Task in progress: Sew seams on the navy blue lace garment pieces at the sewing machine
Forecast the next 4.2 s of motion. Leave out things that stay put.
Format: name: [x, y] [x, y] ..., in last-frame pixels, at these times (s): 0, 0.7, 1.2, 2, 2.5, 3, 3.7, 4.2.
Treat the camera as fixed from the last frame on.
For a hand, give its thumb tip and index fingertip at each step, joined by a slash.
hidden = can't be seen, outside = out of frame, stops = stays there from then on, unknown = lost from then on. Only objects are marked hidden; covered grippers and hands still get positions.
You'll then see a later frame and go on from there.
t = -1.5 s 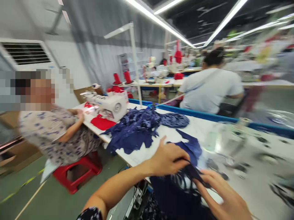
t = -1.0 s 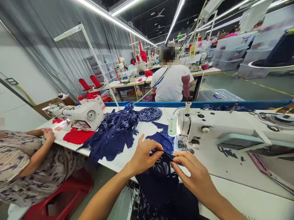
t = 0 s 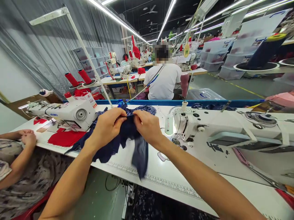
navy blue lace garment: [129, 131] [141, 143] [144, 141] [145, 138] [149, 132] stops
left hand: [124, 119]/[126, 119] [162, 164]/[163, 164] [161, 156]/[166, 155] [162, 156]/[166, 155] [169, 150]/[173, 150] [165, 149]/[173, 145] [165, 151]/[172, 149] [165, 151]/[172, 149]
right hand: [137, 117]/[134, 117] [173, 148]/[163, 150] [174, 146]/[170, 142] [180, 149]/[176, 151] [189, 151]/[184, 158] [187, 150]/[181, 152] [184, 150]/[175, 149] [188, 149]/[177, 150]

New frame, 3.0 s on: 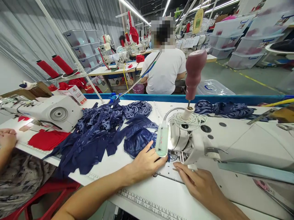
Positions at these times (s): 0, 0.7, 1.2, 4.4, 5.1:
right hand: [184, 169]/[177, 168] [180, 166]/[169, 161] [185, 164]/[172, 162] [181, 166]/[169, 164] [184, 166]/[181, 166]

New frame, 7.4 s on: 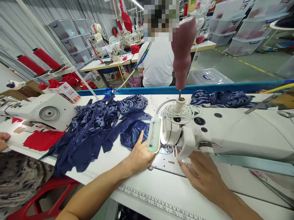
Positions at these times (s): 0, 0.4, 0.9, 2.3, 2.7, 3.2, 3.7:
navy blue lace garment: [135, 131] [135, 130] [135, 130] [133, 200] [160, 206] [159, 212] [160, 218]
left hand: [155, 153]/[160, 150] [154, 152]/[158, 150] [154, 150]/[159, 148] [140, 185]/[141, 191] [162, 193]/[164, 184] [164, 199]/[162, 189] [168, 205]/[164, 195]
right hand: [185, 160]/[181, 159] [191, 157]/[187, 162] [188, 156]/[184, 158] [159, 196]/[158, 198] [174, 199]/[167, 173] [167, 201]/[166, 192] [169, 203]/[174, 204]

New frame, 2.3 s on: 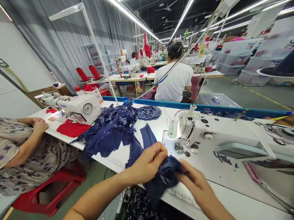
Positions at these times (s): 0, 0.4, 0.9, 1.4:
navy blue lace garment: [158, 168] [175, 184] [176, 182] [177, 184]
left hand: [168, 153]/[166, 160] [178, 172]/[178, 169] [181, 171]/[178, 170] [184, 173]/[179, 174]
right hand: [177, 168]/[175, 174] [187, 177]/[180, 165] [182, 174]/[181, 173] [185, 171]/[187, 179]

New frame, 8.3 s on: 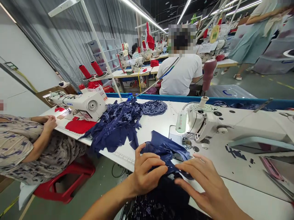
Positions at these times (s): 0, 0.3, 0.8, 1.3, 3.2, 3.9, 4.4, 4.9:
navy blue lace garment: [168, 166] [169, 168] [170, 169] [171, 168] [180, 175] [172, 175] [157, 181] [170, 165]
left hand: [159, 166]/[167, 169] [161, 168]/[168, 171] [165, 168]/[172, 171] [168, 160]/[168, 161] [177, 159]/[179, 161] [173, 155]/[174, 157] [153, 158]/[157, 164] [181, 150]/[179, 147]
right hand: [181, 174]/[177, 169] [185, 175]/[178, 170] [183, 175]/[182, 181] [190, 176]/[184, 162] [194, 175]/[187, 167] [190, 166]/[188, 171] [155, 182]/[160, 183] [185, 159]/[184, 159]

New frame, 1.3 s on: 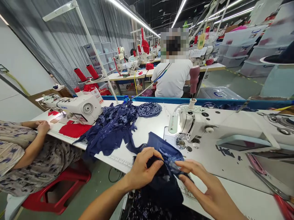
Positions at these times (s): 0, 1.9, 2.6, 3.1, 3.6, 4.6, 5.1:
navy blue lace garment: [165, 168] [173, 174] [166, 175] [151, 181] [165, 166] [168, 159] [169, 157]
left hand: [162, 161]/[162, 161] [171, 159]/[173, 161] [167, 155]/[168, 158] [148, 159]/[152, 165] [176, 150]/[174, 147] [177, 159]/[179, 152] [179, 155]/[180, 149]
right hand: [183, 175]/[177, 162] [186, 174]/[180, 167] [182, 165]/[181, 170] [150, 182]/[155, 183] [180, 159]/[178, 159] [194, 154]/[179, 148] [190, 153]/[182, 151]

